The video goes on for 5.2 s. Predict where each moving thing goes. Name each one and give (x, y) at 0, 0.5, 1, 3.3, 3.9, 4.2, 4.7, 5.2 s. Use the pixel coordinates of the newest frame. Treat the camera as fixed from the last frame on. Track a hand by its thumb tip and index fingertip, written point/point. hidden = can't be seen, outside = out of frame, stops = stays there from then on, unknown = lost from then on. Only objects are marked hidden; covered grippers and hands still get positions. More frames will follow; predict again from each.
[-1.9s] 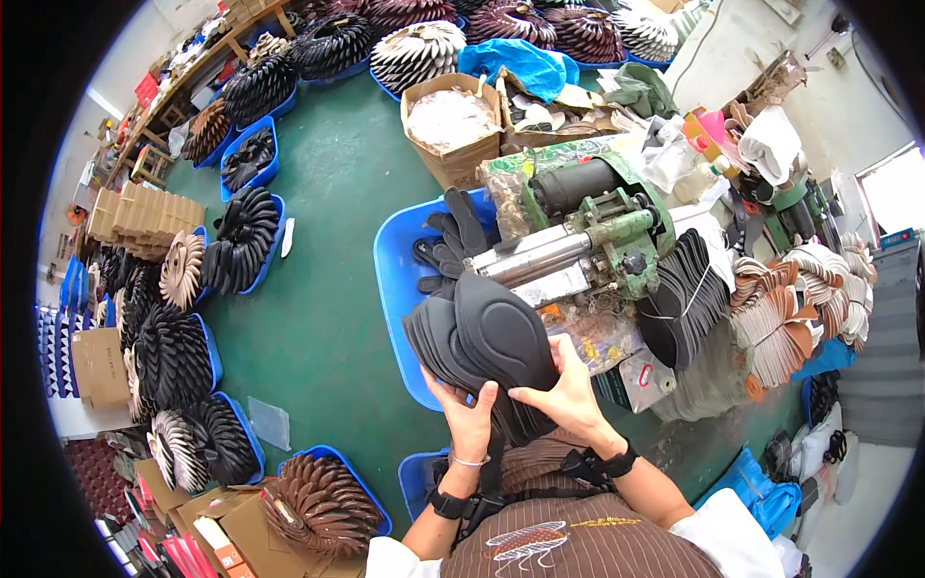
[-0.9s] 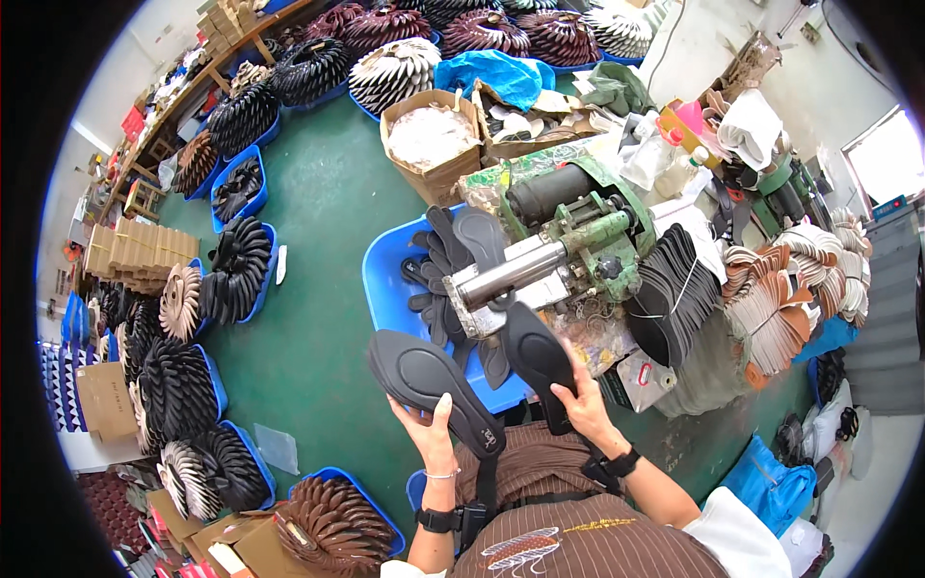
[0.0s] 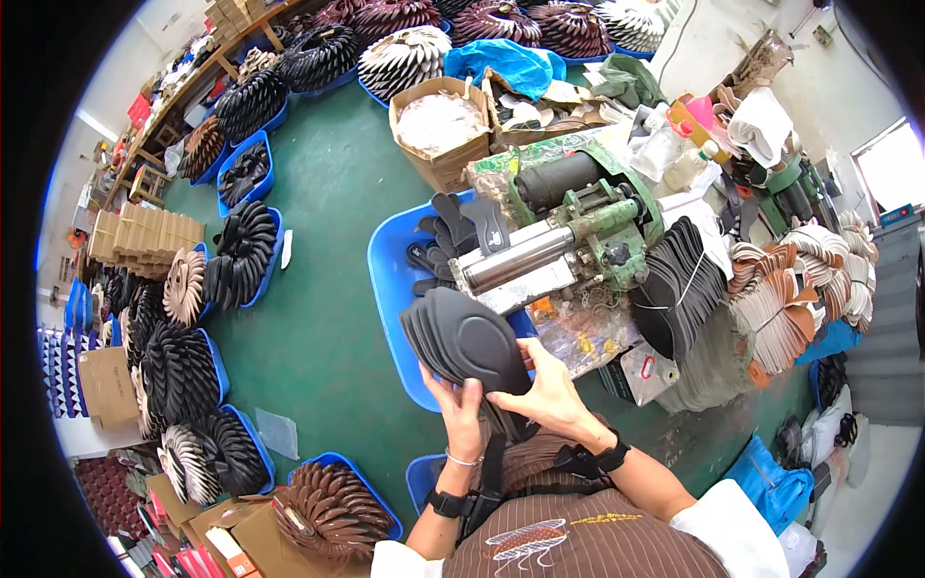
stack of black insoles: (467, 351) (456, 352) (426, 369) (447, 371) (468, 371) (457, 367) (456, 375) (478, 369)
black insole: hidden (524, 323) (538, 300) hidden hidden hidden hidden hidden
black insole: hidden hidden hidden (549, 345) (527, 275) hidden hidden hidden
black insole: hidden hidden hidden hidden hidden (534, 341) (528, 314) hidden
left hand: (474, 379)/(422, 353) (486, 374)/(426, 354) (417, 376)/(402, 353) (473, 385)/(463, 357) (494, 390)/(479, 359) (498, 381)/(482, 356) (473, 390)/(470, 363) (507, 393)/(491, 360)
right hand: (491, 396)/(512, 344) (523, 367)/(539, 331) (546, 337)/(545, 308) (551, 366)/(556, 344) (524, 332)/(517, 331) (541, 357)/(546, 341) (547, 334)/(547, 315) (536, 356)/(534, 353)

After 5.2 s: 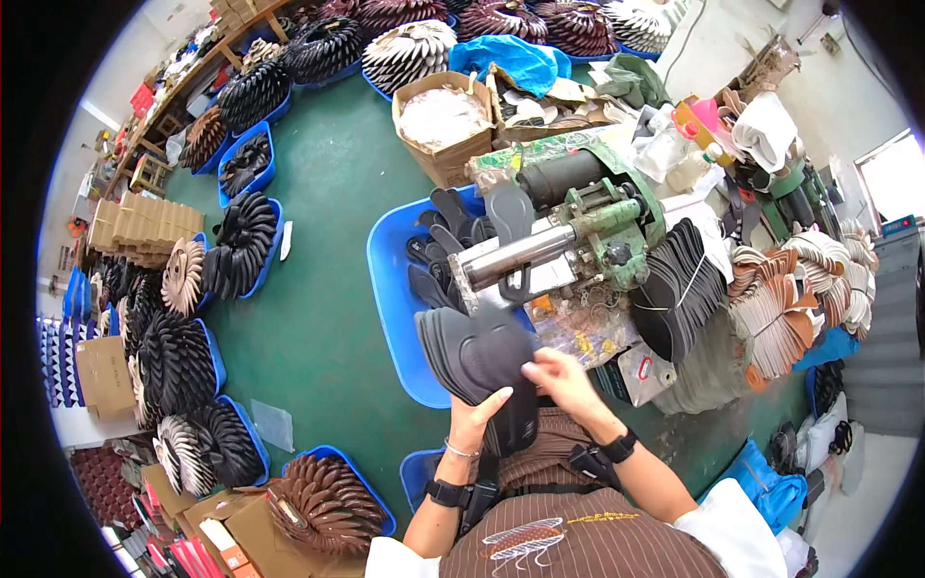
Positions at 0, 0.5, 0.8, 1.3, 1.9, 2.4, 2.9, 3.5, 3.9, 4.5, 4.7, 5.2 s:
stack of black insoles: (477, 364) (471, 376) (474, 366) (470, 364) (481, 365) (484, 365) (535, 326) hidden hidden hidden hidden hidden
stack of black insoles: hidden hidden hidden hidden hidden hidden hidden hidden hidden (745, 235) (717, 273) (534, 350)
left hand: (506, 389)/(491, 355) (494, 387)/(486, 363) (489, 377)/(488, 354) (473, 368)/(489, 350) (467, 357)/(496, 352) (480, 351)/(500, 347) (514, 363)/(505, 344) (603, 356)/(586, 339) (671, 316)/(648, 303) (663, 303)/(632, 291) (709, 322)/(656, 271) (573, 366)/(556, 346)
right hand: (536, 353)/(534, 350) (550, 338)/(549, 335) (519, 353)/(523, 351) (535, 344)/(539, 343) (539, 306)/(540, 301) (564, 335)/(562, 326) (539, 325)/(536, 326) (651, 314)/(688, 282) (682, 307)/(689, 298) (742, 230)/(748, 229) (715, 278)/(726, 259) (573, 384)/(577, 331)

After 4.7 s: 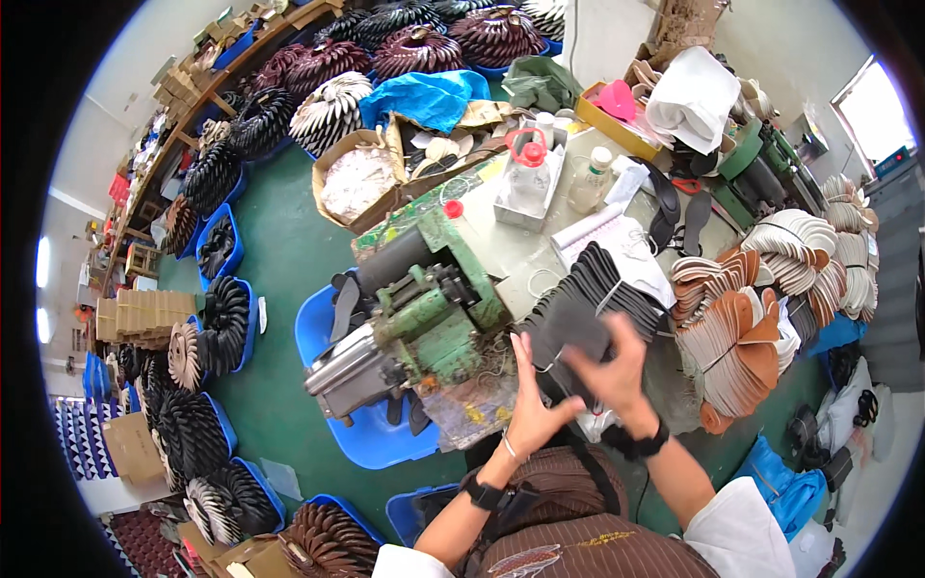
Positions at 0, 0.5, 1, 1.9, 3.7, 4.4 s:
stack of black insoles: (571, 347) (357, 454) (318, 462) (347, 459) (369, 377) hidden
black insole: hidden hidden (408, 424) (402, 404) hidden hidden
left hand: (577, 401)/(509, 344) (387, 468)/(379, 448) (329, 462)/(331, 446) (357, 454)/(357, 441) (383, 460)/(381, 440) (443, 447)/(443, 427)
right hand: (568, 353)/(587, 324) (386, 484)/(393, 436) (417, 447)/(423, 438) (408, 408)/(413, 407) (388, 407)/(395, 407) (559, 358)/(536, 358)

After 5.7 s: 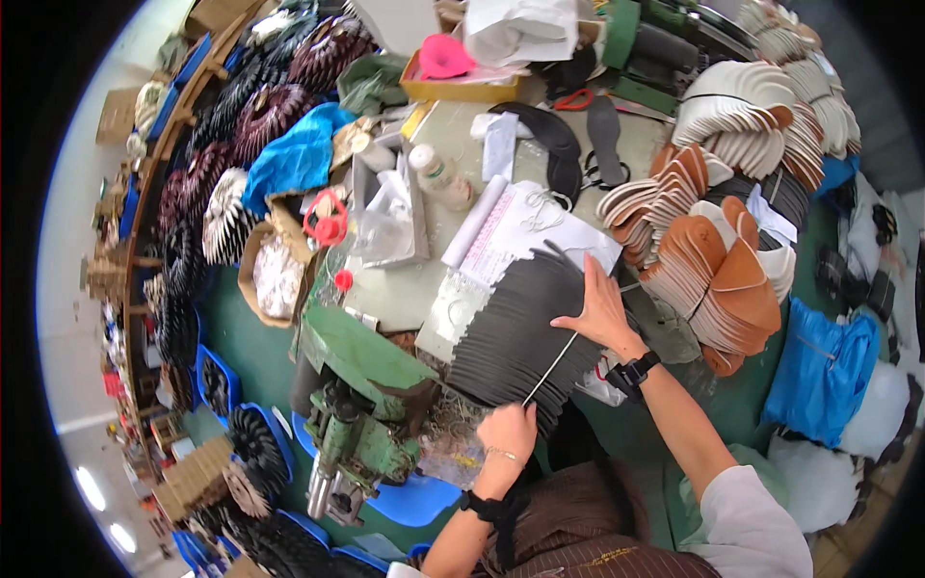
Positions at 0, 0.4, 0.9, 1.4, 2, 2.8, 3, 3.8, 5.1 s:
stack of black insoles: (554, 282) (551, 285) (545, 284) (590, 263) (353, 550) (356, 564) (358, 560) (350, 554) (364, 558)
string-tied bundle of black insoles: (523, 335) (524, 361) (514, 364) (510, 372) (505, 392) stops
black insole: hidden hidden hidden hidden hidden (400, 534) (380, 499) hidden hidden
left hand: (536, 402)/(521, 417) (545, 344)/(527, 310) (536, 354)/(539, 330) (527, 360)/(517, 331) (425, 559)/(347, 526) (348, 575)/(330, 561) (341, 572)/(333, 556) (365, 564)/(337, 556) (364, 561)/(341, 555)
right hand: (558, 321)/(588, 254) (561, 322)/(589, 245) (550, 316)/(569, 253) (570, 310)/(662, 222) outside (403, 539)/(394, 521) (386, 507)/(380, 492) (375, 574)/(361, 541) (377, 557)/(370, 534)

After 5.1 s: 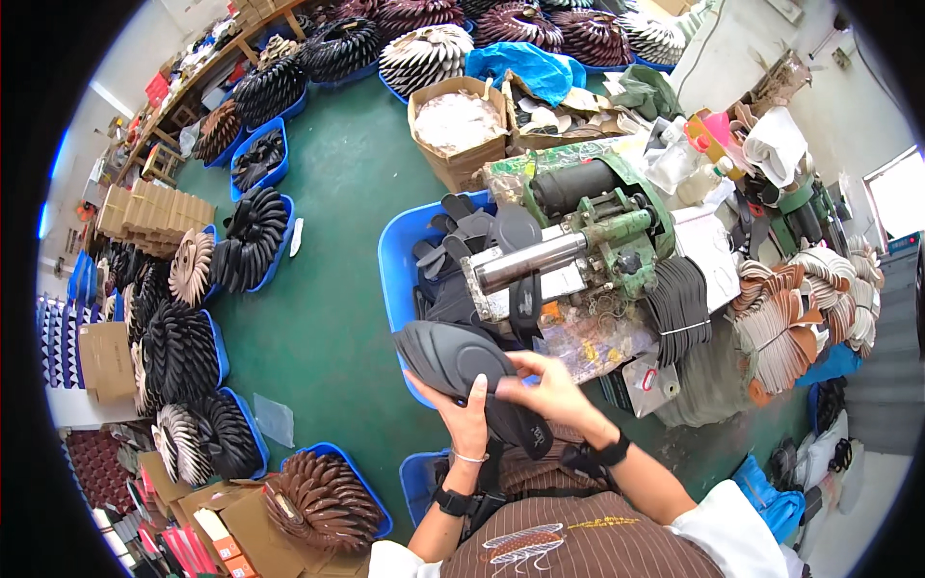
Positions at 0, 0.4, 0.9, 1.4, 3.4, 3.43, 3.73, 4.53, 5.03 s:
stack of black insoles: (468, 376) (480, 354) (446, 363) (475, 365) (469, 366) (469, 366) (446, 374) (470, 367) (456, 377)
black insole: hidden hidden (559, 332) (534, 277) hidden hidden hidden hidden hidden
black insole: hidden hidden hidden hidden (510, 348) (514, 347) (550, 357) hidden hidden
left hand: (481, 375)/(411, 361) (503, 382)/(415, 357) (463, 377)/(413, 355) (494, 381)/(446, 352) (501, 390)/(476, 358) (502, 389)/(476, 358) (474, 392)/(466, 359) (501, 393)/(482, 360) (481, 389)/(474, 358)
right hand: (506, 376)/(511, 347) (520, 386)/(535, 346) (561, 351)/(564, 329) (533, 329)/(530, 326) (509, 392)/(522, 350) (513, 390)/(525, 346) (556, 379)/(562, 340) (509, 377)/(507, 359) (567, 350)/(574, 334)

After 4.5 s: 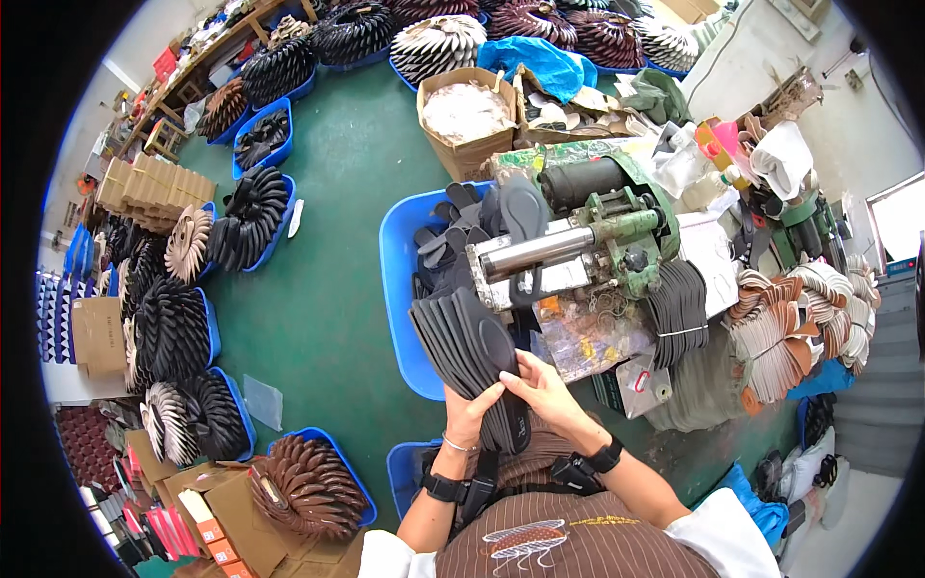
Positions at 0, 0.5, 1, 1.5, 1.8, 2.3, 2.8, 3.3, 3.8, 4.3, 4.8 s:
stack of black insoles: (468, 358) (453, 367) (478, 364) (485, 365) (486, 369) (492, 362) (487, 362) (492, 365) (495, 364) (543, 276) hidden
black insole: hidden (562, 332) (552, 303) hidden hidden hidden hidden hidden hidden hidden hidden
left hand: (499, 386)/(480, 352) (479, 380)/(472, 349) (497, 388)/(488, 353) (506, 384)/(495, 353) (506, 383)/(504, 357) (507, 375)/(507, 358) (505, 372)/(509, 358) (482, 360)/(508, 344) (496, 357)/(505, 343) (458, 328)/(446, 308) (508, 213)/(500, 205)
right hand: (508, 370)/(506, 352) (566, 346)/(573, 330) (556, 310)/(555, 310) (540, 333)/(540, 331) (565, 308)/(565, 313) (529, 342)/(529, 343) (551, 342)/(551, 338) (565, 316)/(563, 318) (569, 297)/(568, 298) (557, 330)/(554, 333) (629, 450)/(628, 450)

